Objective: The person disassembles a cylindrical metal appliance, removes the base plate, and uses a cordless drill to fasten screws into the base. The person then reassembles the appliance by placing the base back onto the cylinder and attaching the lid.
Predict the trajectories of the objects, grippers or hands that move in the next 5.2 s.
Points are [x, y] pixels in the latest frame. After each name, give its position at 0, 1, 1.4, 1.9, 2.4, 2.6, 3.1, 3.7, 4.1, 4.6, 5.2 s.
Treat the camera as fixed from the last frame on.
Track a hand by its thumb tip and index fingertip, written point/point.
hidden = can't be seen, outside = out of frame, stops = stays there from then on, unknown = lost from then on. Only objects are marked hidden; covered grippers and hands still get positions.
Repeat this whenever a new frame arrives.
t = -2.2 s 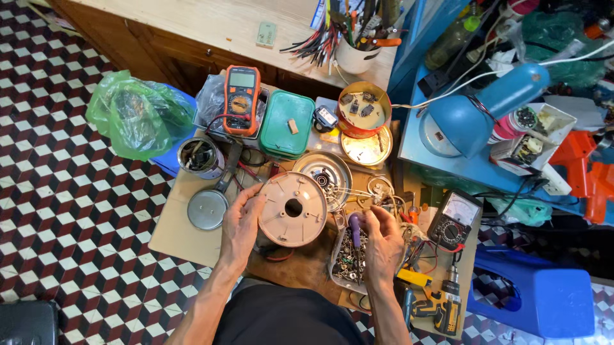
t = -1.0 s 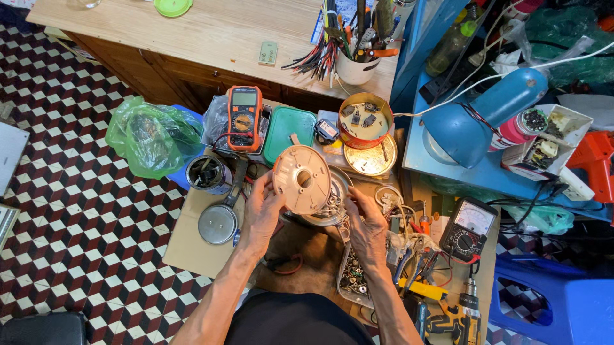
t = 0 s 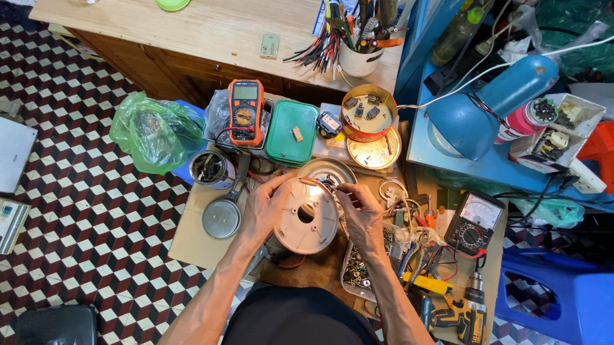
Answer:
round pink plastic base plate: [305, 215] [313, 224] [313, 223] [317, 227] [319, 227] [320, 227] [322, 227] stops
left hand: [289, 184]/[292, 175] [304, 195]/[311, 191] [303, 197]/[309, 192] [317, 193]/[318, 195] [321, 194]/[320, 197] [323, 194]/[323, 197] [325, 194]/[325, 196] [317, 187]/[326, 192] [320, 188]/[326, 194] [323, 194]/[325, 195] [324, 193]/[327, 193]
right hand: [339, 194]/[339, 187] [331, 201]/[334, 195] [329, 198]/[329, 197] [334, 197]/[330, 189] [334, 198]/[334, 192] [335, 199]/[336, 194] [341, 197]/[338, 189] [340, 197]/[339, 191] [339, 197]/[338, 190] [335, 197]/[333, 195] [332, 196]/[334, 192]

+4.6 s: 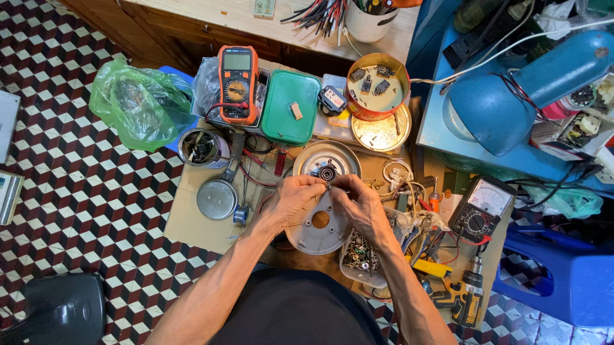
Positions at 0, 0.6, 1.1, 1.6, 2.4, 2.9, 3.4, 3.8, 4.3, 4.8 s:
round pink plastic base plate: [319, 220] [318, 219] [324, 217] [315, 218] [324, 221] [338, 193] [350, 178] [341, 151] [341, 135] [319, 140]
left hand: [321, 188]/[324, 188] [322, 187]/[326, 185] [323, 192]/[328, 180] [312, 191]/[317, 177] [314, 189]/[322, 177] [305, 156]/[319, 170] [319, 170]/[320, 165] [311, 153]/[314, 152] [319, 144]/[318, 141] [315, 166]/[310, 162]
right hand: [334, 193]/[333, 190] [331, 191]/[333, 187] [340, 188]/[339, 184] [350, 210]/[353, 194] [308, 281]/[324, 235] [358, 213]/[361, 193] [380, 172]/[375, 160] [406, 172]/[381, 164] [393, 160]/[373, 151] [379, 170]/[365, 169]

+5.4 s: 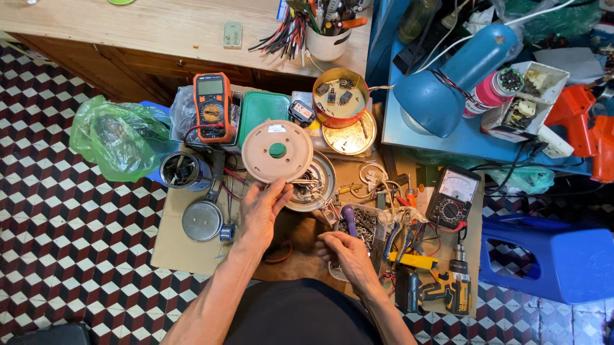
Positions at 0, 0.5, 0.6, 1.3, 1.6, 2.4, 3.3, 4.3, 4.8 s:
round pink plastic base plate: [277, 151] [275, 153] [277, 151] [284, 149] [286, 153] [296, 162] [295, 164] [298, 166] [301, 166]
left hand: [279, 183]/[275, 179] [276, 178]/[272, 174] [278, 178]/[274, 174] [286, 178]/[286, 173] [292, 184]/[292, 177] [297, 184]/[298, 179] [294, 184]/[302, 185] [299, 196]/[300, 186] [303, 196]/[303, 188]
right hand: [330, 236]/[319, 239] [328, 243]/[319, 245] [325, 246]/[318, 247] [347, 238]/[337, 238] [343, 231]/[333, 231] [330, 189]/[315, 188] [313, 182]/[312, 185] [323, 181]/[318, 183] [324, 181]/[318, 183]

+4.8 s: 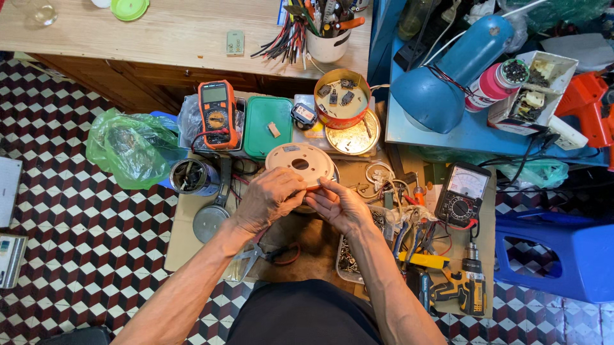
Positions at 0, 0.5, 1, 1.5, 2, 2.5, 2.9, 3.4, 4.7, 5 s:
round pink plastic base plate: [300, 166] [294, 171] [301, 189] [321, 175] [335, 163] [335, 161] [333, 160] [304, 185] [331, 223] [329, 220]
left hand: [303, 195]/[301, 187] [265, 170]/[253, 152] [267, 184]/[272, 173] [273, 165]/[284, 161] [268, 183]/[276, 177] [266, 187]/[275, 181] [265, 190]/[274, 183] [249, 182]/[269, 179] [301, 228]/[297, 217] [297, 222]/[298, 216]
right hand: [324, 180]/[319, 182] [324, 184]/[317, 187] [331, 194]/[326, 195] [346, 184]/[340, 183] [350, 180]/[342, 178] [352, 179]/[343, 178] [350, 175]/[343, 174] [333, 162]/[330, 165] [357, 200]/[351, 196] [355, 196]/[348, 194]

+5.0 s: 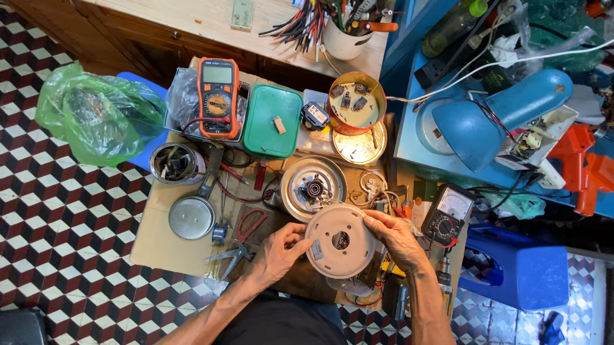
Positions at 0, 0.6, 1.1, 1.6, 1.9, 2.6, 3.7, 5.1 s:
round pink plastic base plate: [340, 241] [327, 206] [327, 191] [306, 170] [311, 177] [305, 169] [313, 158] [328, 166]
left hand: [310, 242]/[307, 233] [299, 193]/[301, 185] [341, 225]/[322, 183] [292, 173]/[290, 178] [293, 175]/[301, 176] [288, 171]/[296, 167] [285, 142]/[292, 148] [302, 191]/[306, 183]
right hand: [368, 219]/[358, 213] [367, 196]/[356, 187] [360, 189]/[350, 184] [358, 189]/[351, 180] [359, 191]/[359, 182] [364, 182]/[362, 176] [323, 175]/[324, 165] [316, 196]/[319, 191]

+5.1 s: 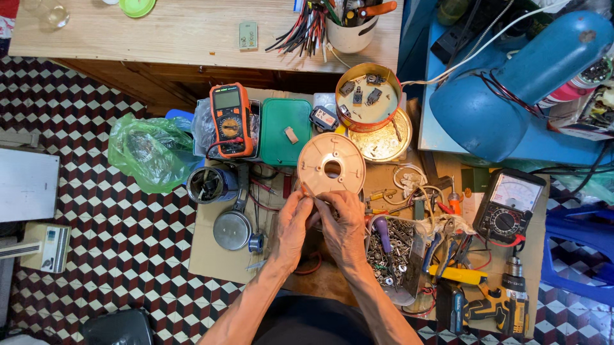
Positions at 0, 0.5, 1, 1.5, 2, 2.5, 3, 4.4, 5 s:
left hand: [307, 199]/[314, 189] [306, 199]/[314, 193] [307, 195]/[307, 195] [310, 198]/[313, 195] [312, 201]/[313, 197] [314, 200]/[315, 200] [312, 191]/[316, 187] [311, 185]/[310, 183] [319, 207]/[316, 205]
right hand: [318, 204]/[320, 198] [319, 204]/[322, 198] [320, 204]/[322, 199] [321, 206]/[324, 202] [322, 207]/[322, 205] [323, 202]/[326, 203] [327, 202]/[327, 194] [331, 208]/[338, 193] [321, 213]/[325, 199]

